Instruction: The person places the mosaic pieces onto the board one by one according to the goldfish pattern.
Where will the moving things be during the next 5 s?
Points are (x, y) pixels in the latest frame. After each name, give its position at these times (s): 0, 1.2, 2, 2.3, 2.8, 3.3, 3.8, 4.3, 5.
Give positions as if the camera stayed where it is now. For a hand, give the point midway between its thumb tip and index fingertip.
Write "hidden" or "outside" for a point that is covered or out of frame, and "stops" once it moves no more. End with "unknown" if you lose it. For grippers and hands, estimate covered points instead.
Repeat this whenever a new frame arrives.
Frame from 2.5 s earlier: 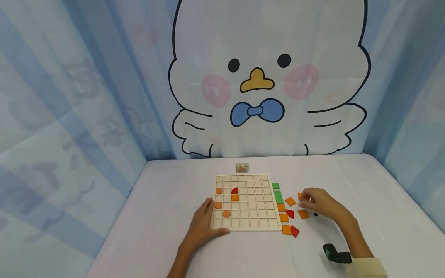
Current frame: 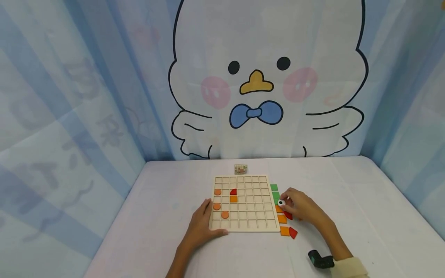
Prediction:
white round eye piece: (282, 203) (236, 207) stops
right hand: (281, 203) (237, 206) (234, 205) (234, 206) (234, 205) (236, 204) (249, 199) (272, 198) (288, 210)

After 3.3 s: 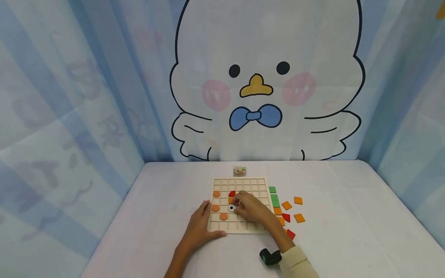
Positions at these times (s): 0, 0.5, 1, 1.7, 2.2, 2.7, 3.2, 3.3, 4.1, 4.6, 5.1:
red quarter-circle tile: (286, 217) (286, 217) (286, 217) (286, 217) (287, 215) (288, 214) (275, 211) (271, 211) (237, 214) (233, 214) (233, 215)
right hand: (235, 206) (248, 200) (271, 200) (286, 212) (287, 216) (288, 216) (275, 212) (271, 212) (237, 215) stops

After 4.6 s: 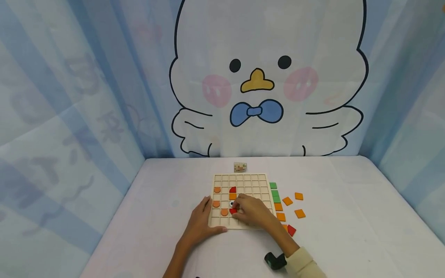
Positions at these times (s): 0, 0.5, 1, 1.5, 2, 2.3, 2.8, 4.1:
orange square tile: (287, 201) (287, 201) (287, 201) (287, 201) (287, 201) (287, 201) (288, 200) (257, 197)
right hand: (234, 211) (235, 212) (235, 212) (246, 205) (276, 199) (286, 199) (287, 201) (257, 197)

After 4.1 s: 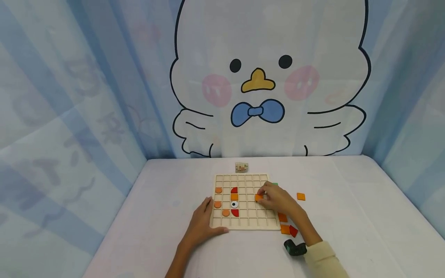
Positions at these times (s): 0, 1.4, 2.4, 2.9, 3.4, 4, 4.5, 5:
orange square tile: (259, 198) (242, 197) stops
orange square tile: (301, 196) (301, 196) (301, 196) (301, 197) (301, 198) (301, 199) (292, 194) (274, 196)
right hand: (259, 198) (243, 197) (266, 191) (294, 194) (302, 200) (302, 200) (292, 195) (274, 196)

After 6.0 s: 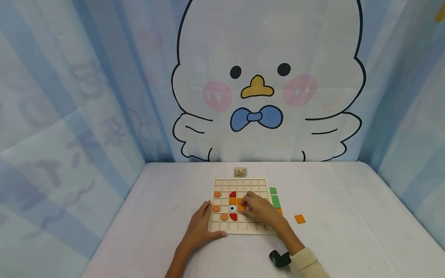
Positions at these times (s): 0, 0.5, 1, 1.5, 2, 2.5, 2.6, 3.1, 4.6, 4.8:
orange square tile: (280, 211) (280, 211) (280, 211) (279, 211) (279, 212) (279, 212) (279, 212) (279, 212) (249, 216) (244, 216)
right hand: (242, 208) (242, 208) (243, 208) (254, 204) (271, 205) (279, 212) (279, 212) (279, 212) (249, 216) (244, 216)

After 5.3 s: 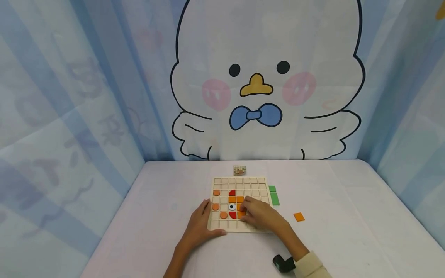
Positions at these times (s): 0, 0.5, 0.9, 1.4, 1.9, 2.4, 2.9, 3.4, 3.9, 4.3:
orange square tile: (280, 221) (280, 221) (280, 221) (280, 221) (280, 221) (280, 221) (279, 218) (277, 209) (259, 205) (251, 200)
right hand: (241, 215) (240, 215) (240, 216) (248, 207) (268, 209) (278, 219) (279, 217) (277, 210) (259, 205) (251, 200)

